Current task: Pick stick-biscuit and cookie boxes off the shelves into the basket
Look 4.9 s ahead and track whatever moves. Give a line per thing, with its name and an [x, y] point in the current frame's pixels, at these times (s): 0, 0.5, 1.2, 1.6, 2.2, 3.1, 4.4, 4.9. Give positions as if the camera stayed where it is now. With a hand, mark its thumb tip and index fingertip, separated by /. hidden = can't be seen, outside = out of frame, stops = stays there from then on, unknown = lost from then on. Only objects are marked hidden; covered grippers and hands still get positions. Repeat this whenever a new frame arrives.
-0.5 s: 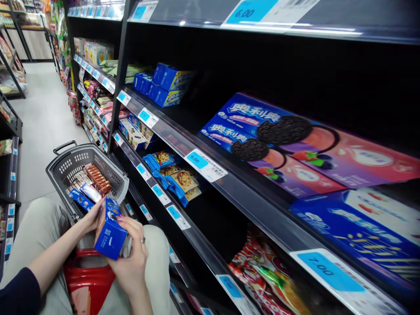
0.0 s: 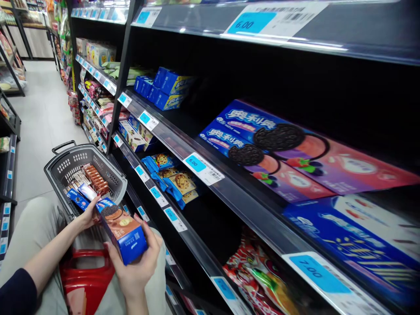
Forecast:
blue and brown chocolate Oreo box: [121, 229] [118, 224] [123, 213] [115, 222] [108, 217] [72, 192] hidden hidden
right hand: [111, 238]/[142, 220] [119, 234]/[139, 216] [139, 231]/[150, 214] [126, 232]/[128, 213] unknown

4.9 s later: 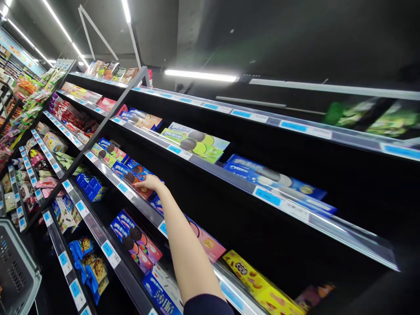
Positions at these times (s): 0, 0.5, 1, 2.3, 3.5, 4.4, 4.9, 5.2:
blue and brown chocolate Oreo box: [133, 179] [98, 212] outside outside outside outside outside outside
right hand: [134, 185]/[143, 183] [109, 218]/[111, 213] [54, 311]/[53, 295] outside/[47, 304] outside outside/[85, 309] outside outside

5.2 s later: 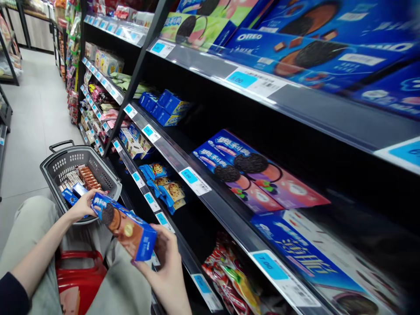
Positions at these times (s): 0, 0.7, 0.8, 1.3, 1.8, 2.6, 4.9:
blue and brown chocolate Oreo box: [123, 227] [107, 189] [99, 184] [98, 177] [96, 176] [97, 173] [96, 177]
grey plastic shopping basket: [81, 183] [83, 183] [83, 183] [89, 183] [86, 179] [82, 173] [75, 187]
left hand: [100, 216]/[105, 195] [95, 238]/[97, 218] [96, 238]/[97, 218] [97, 235]/[100, 225] [99, 230]/[98, 222] [96, 226]/[95, 217] unknown
right hand: [134, 256]/[148, 227] [113, 193]/[117, 194] [105, 186]/[109, 186] [100, 184]/[104, 182] [92, 198]/[97, 193] [98, 178]/[101, 176] unknown

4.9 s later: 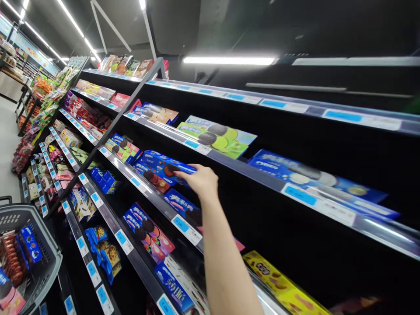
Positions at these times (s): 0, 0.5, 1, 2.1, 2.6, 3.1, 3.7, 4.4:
blue Oreo box with chocolate chunks pictured: [169, 164] [64, 287] outside [59, 299] [59, 307] [59, 311] [59, 313] outside
right hand: [176, 174]/[186, 167] [92, 278]/[94, 270] outside/[80, 304] outside/[86, 291] unknown

